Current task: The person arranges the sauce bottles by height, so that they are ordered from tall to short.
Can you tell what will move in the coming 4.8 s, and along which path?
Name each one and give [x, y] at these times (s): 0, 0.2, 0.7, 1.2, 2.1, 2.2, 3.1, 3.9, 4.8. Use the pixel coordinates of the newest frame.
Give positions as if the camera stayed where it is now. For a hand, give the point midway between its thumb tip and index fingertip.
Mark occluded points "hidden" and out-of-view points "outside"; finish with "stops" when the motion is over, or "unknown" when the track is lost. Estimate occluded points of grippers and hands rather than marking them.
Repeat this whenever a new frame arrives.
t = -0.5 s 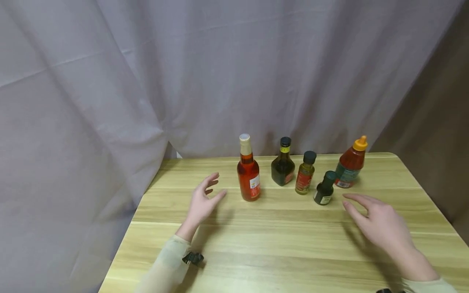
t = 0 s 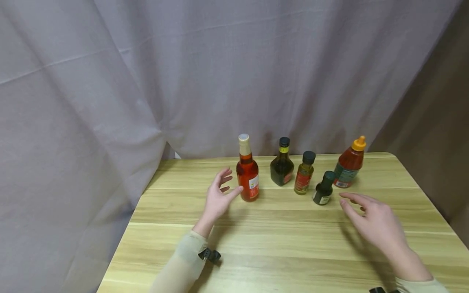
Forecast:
tall red sauce bottle with cream cap: [247, 173] [247, 173] [248, 172] [248, 172] [247, 172] [246, 172] [225, 168] [196, 162] [182, 163]
left hand: [244, 176] [247, 174] [255, 172] [255, 171] [255, 172] [254, 171] [233, 168] [205, 160] [189, 161]
right hand: [347, 197] [344, 196] [344, 192] [350, 188] [357, 179] [358, 178] [368, 164] stops

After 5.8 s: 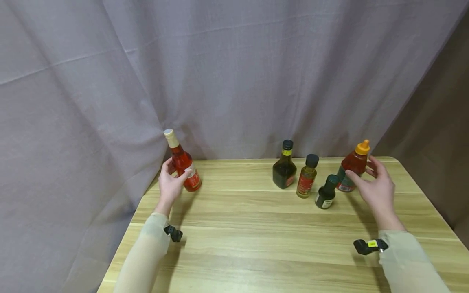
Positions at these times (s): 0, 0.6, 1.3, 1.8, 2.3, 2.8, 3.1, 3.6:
red squeeze bottle with orange cap: [354, 167] [354, 166] [354, 166] [356, 168] [364, 166] [371, 160] [377, 158] [341, 163]
right hand: [365, 162] [362, 161] [361, 161] [362, 164] [369, 160] [375, 154] [380, 153] [346, 159]

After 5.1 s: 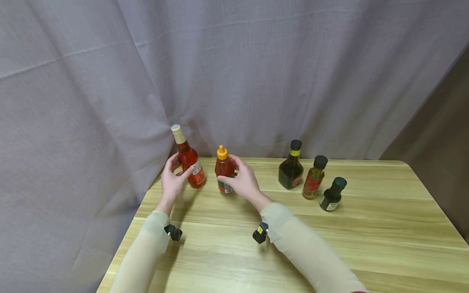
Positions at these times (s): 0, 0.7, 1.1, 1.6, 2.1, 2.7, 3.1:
red squeeze bottle with orange cap: [225, 171] [217, 170] [215, 168] stops
right hand: [231, 166] [222, 165] [221, 163] [219, 164] [219, 164] [235, 159] [257, 162]

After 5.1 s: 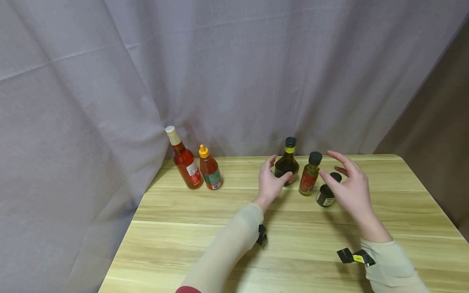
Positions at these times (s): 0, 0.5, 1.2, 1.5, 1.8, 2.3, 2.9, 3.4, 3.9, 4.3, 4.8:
dark square bottle with yellow neck band: [287, 164] [287, 165] [287, 165] [287, 165] [287, 165] [287, 165] [276, 166] [250, 168] [239, 172] [235, 173] [231, 172]
left hand: [290, 163] [292, 163] [293, 163] [294, 164] [295, 165] [295, 166] [283, 165] [257, 167] [246, 172] [243, 173] [241, 172]

